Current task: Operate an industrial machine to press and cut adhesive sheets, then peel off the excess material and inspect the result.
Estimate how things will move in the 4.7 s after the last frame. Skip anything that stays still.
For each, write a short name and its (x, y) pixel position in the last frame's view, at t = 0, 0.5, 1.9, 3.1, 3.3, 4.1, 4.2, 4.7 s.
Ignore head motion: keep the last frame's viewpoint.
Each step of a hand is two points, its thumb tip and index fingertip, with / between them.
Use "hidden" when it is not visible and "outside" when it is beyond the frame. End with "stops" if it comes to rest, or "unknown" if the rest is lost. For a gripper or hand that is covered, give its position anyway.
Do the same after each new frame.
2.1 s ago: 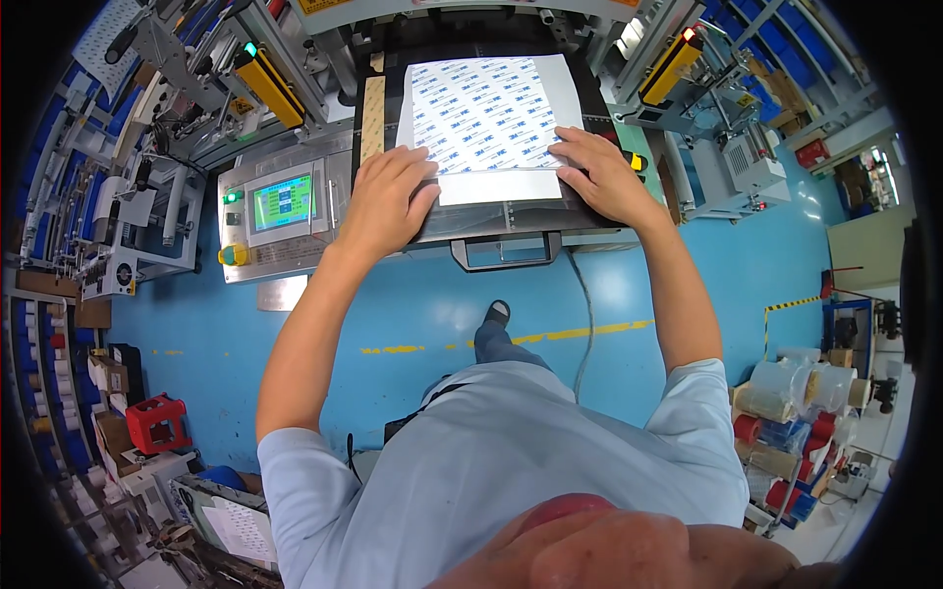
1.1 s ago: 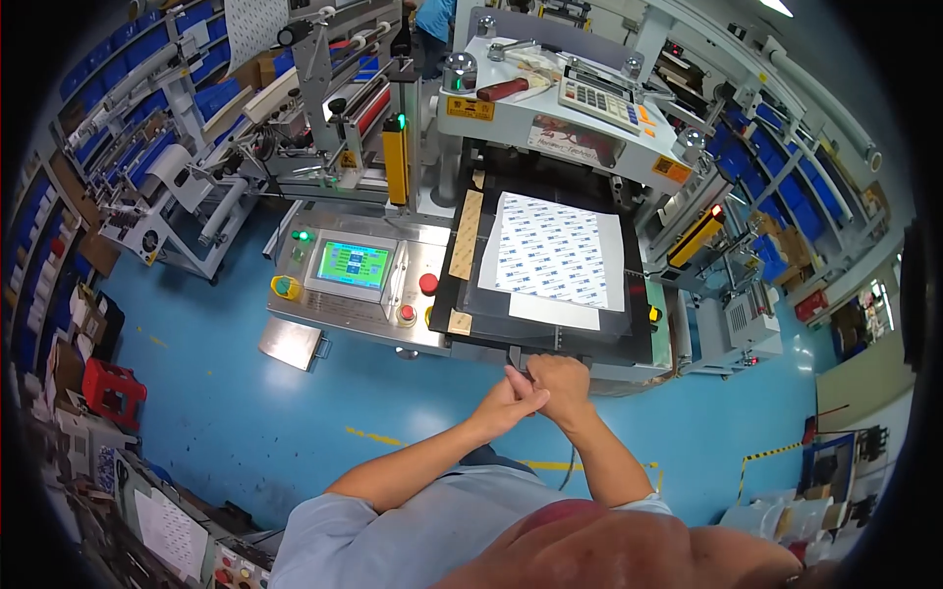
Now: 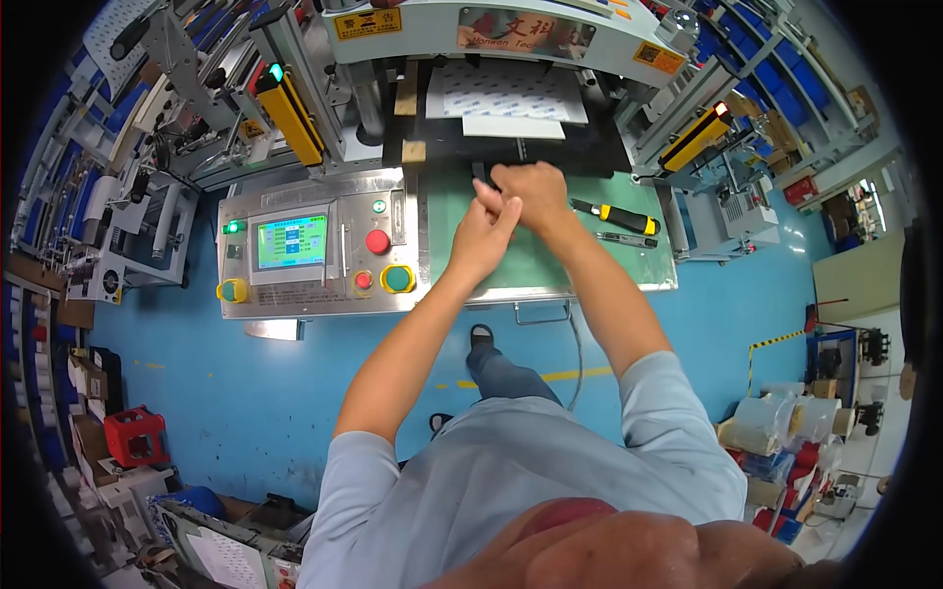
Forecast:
black sliding tray with handle: (511, 121) (495, 88) (504, 81) (504, 81) (504, 81) (493, 74) (492, 75) (505, 107)
left hand: (521, 208)/(505, 219) (499, 264)/(490, 258) (507, 259)/(501, 252) (501, 257)/(491, 252) (500, 199)/(493, 179) (525, 118)/(510, 100) (524, 127)/(512, 110) (530, 181)/(526, 162)
right hand: (481, 186)/(510, 190) (473, 113)/(496, 118) (685, 264)/(681, 264) (679, 268)/(674, 267) (676, 271)/(670, 271) (672, 266)/(669, 267) (671, 265)/(668, 266) (673, 264)/(675, 264)

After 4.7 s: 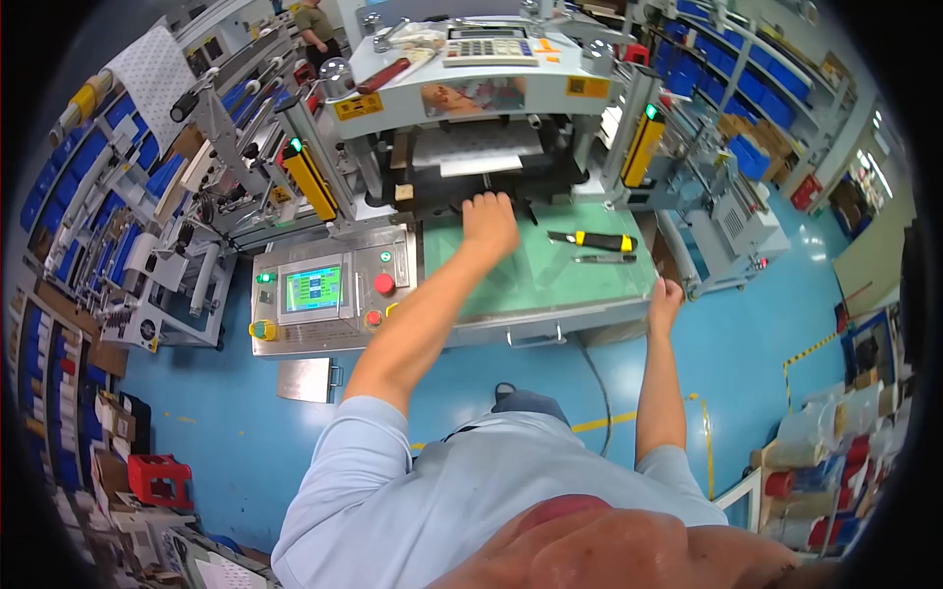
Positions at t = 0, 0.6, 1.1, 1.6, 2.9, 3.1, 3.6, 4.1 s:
white adhesive sheet with blue 3M print: (476, 144) (481, 172) (481, 170) (476, 211) (673, 272) (648, 284) (619, 318) (600, 325)
black sliding tray with handle: (479, 165) (482, 189) stops
left hand: (505, 223)/(500, 207) (476, 239)/(463, 217) (433, 182)/(433, 183) (422, 240)/(425, 220) (660, 278)/(653, 274) (652, 279)/(646, 277) (637, 293)/(632, 293) (622, 306)/(616, 305)
right hand: (663, 280)/(668, 281) (550, 214)/(546, 186) (558, 176)/(558, 168) (565, 209)/(559, 195) (715, 317)/(706, 303) (680, 331)/(671, 327) (627, 326)/(624, 324) (593, 316)/(585, 318)

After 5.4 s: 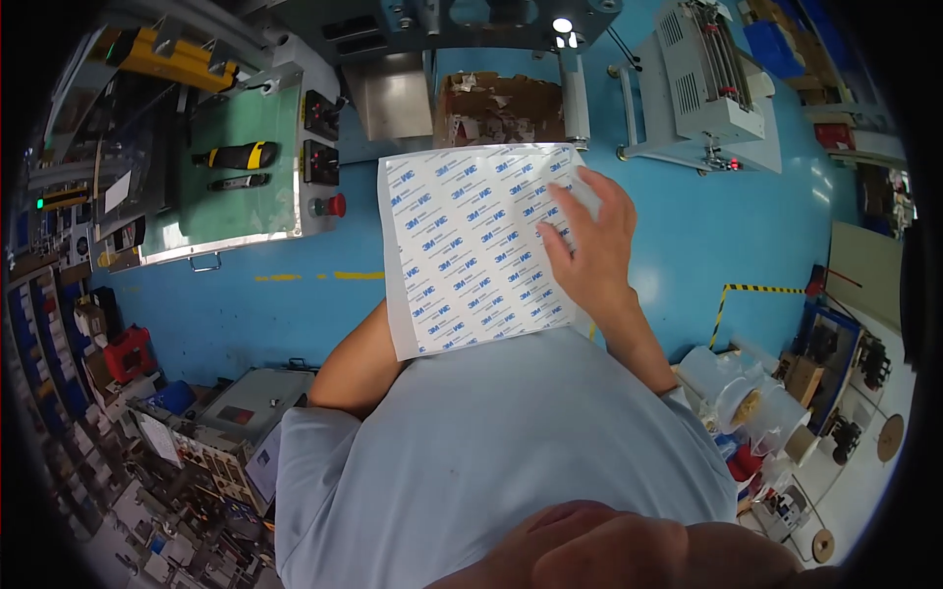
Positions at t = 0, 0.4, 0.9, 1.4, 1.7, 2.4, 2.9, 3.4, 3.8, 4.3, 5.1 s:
white adhesive sheet with blue 3M print: (483, 247) (485, 237) (477, 229) (474, 227) (474, 229) (482, 227) (487, 236) (489, 232) (489, 226) (491, 221) (493, 198)
left hand: (404, 202)/(480, 190) (402, 180)/(481, 171) (411, 161)/(490, 156) (420, 151)/(501, 147) (433, 163)/(515, 160) (443, 165)/(512, 169) (439, 163)/(502, 165) (456, 159)/(512, 161) (448, 161)/(501, 162) (442, 155)/(490, 154) (445, 154)/(493, 148)
right hand: (552, 229)/(559, 188) (530, 224)/(529, 201) (530, 217)/(538, 185) (547, 204)/(568, 168) (580, 200)/(623, 145) (559, 213)/(570, 183) (522, 219)/(523, 194) (523, 214)/(528, 192) (521, 212)/(525, 189) (522, 209)/(528, 188) (531, 190)/(536, 168)

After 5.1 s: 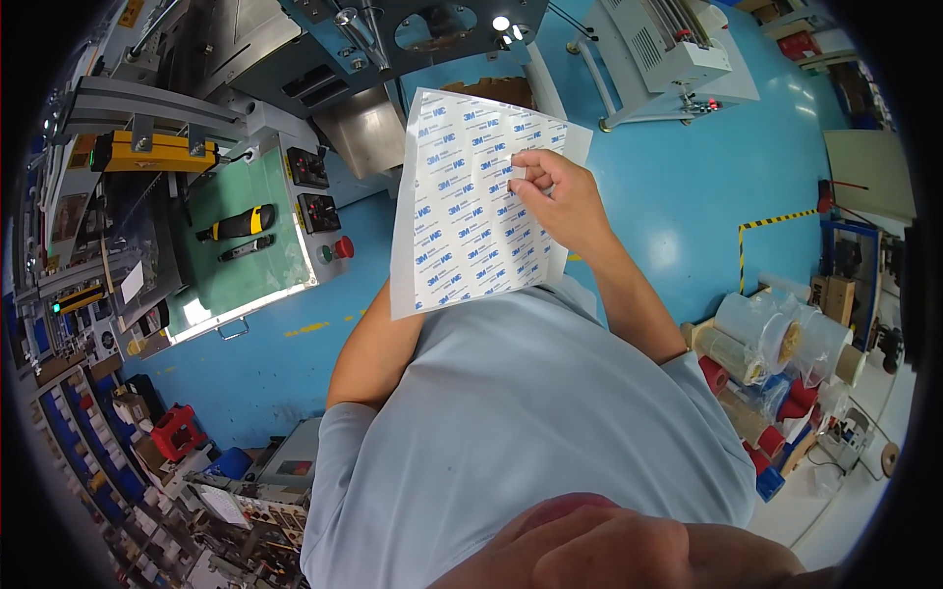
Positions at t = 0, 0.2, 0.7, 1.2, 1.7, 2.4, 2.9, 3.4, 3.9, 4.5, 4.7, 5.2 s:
white adhesive sheet with blue 3M print: (482, 203) (483, 204) (488, 198) (498, 210) (520, 190) (530, 160) (518, 166) (521, 163) (509, 161) (512, 146) (510, 148) (514, 156)
left hand: (425, 175)/(468, 158) (430, 175)/(476, 159) (430, 175)/(471, 160) (473, 172)/(496, 163) (488, 164)/(493, 142) (484, 141)/(477, 119) (489, 144)/(500, 141) (477, 145)/(497, 138) (500, 145)/(507, 139) (456, 159)/(472, 141) (413, 143)/(475, 135) (459, 164)/(491, 147)
right hand: (515, 186)/(515, 165) (516, 187)/(514, 167) (527, 183)/(526, 156) (528, 196)/(500, 176) (524, 186)/(518, 161) (526, 154)/(524, 151) (519, 144)/(521, 138) (513, 156)/(517, 139) (511, 149)/(516, 130) (523, 155)/(522, 122) (520, 159)/(518, 144) (513, 151)/(530, 141)

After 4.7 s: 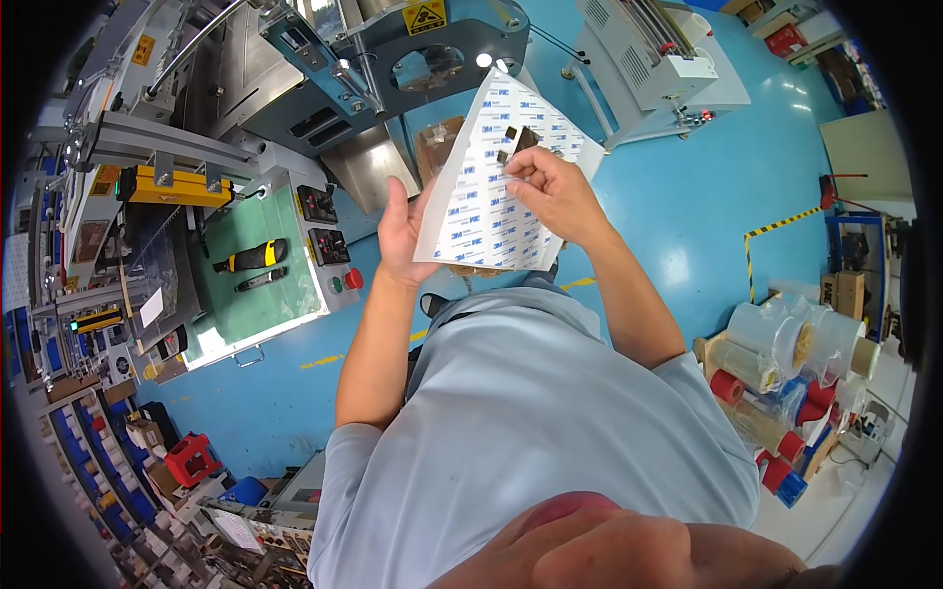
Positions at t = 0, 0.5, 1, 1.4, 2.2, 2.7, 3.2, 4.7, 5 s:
left hand: (413, 180)/(469, 169) (456, 197)/(485, 179) (479, 173)/(486, 156) (473, 180)/(491, 164) (481, 180)/(485, 166) (470, 178)/(470, 169) (465, 184)/(476, 179) (470, 197)/(490, 183) (492, 203)/(505, 192)
right hand: (512, 189)/(510, 175) (506, 182)/(521, 172) (499, 182)/(512, 171) (494, 182)/(518, 161) (492, 183)/(510, 151) (508, 166)/(518, 147) (515, 147)/(526, 135) (502, 206)/(514, 170) (503, 208)/(516, 169)

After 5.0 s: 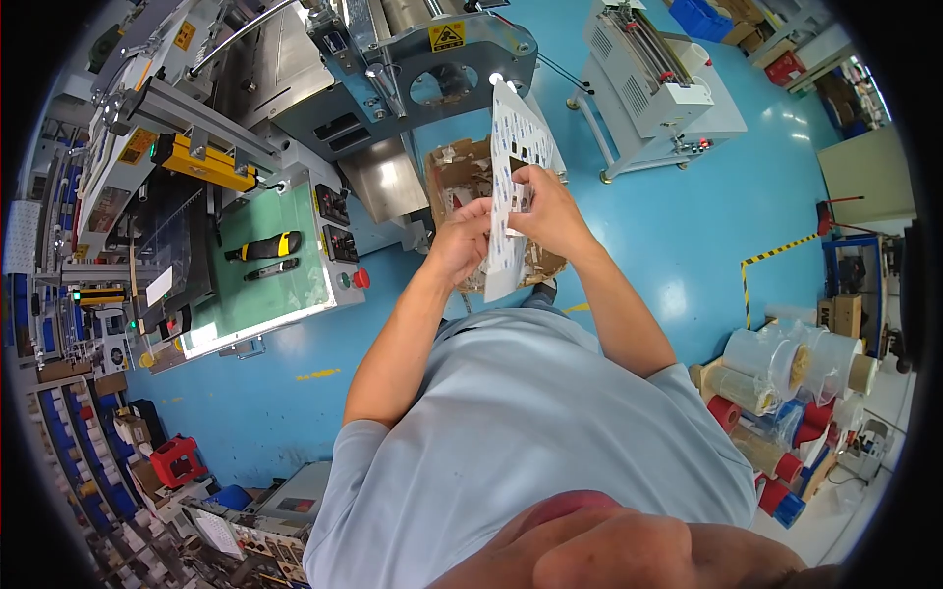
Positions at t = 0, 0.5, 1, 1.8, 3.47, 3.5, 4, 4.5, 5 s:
white adhesive sheet with blue 3M print: (514, 188) (500, 190) (483, 199) (522, 143) (540, 132) (540, 134) (508, 144) (505, 146) (536, 139)
left hand: (495, 211)/(508, 202) (462, 190)/(476, 182) (464, 169)/(473, 155) (472, 188)/(483, 147) (495, 196)/(510, 166) (496, 194)/(509, 166) (465, 154)/(473, 164) (458, 151)/(465, 163) (462, 170)/(457, 173)
right hand: (506, 217)/(519, 181) (534, 218)/(520, 193) (522, 235)/(500, 214) (496, 187)/(510, 166) (526, 189)/(510, 170) (525, 190)/(509, 170) (527, 195)/(514, 175) (528, 192)/(510, 175) (527, 208)/(508, 180)

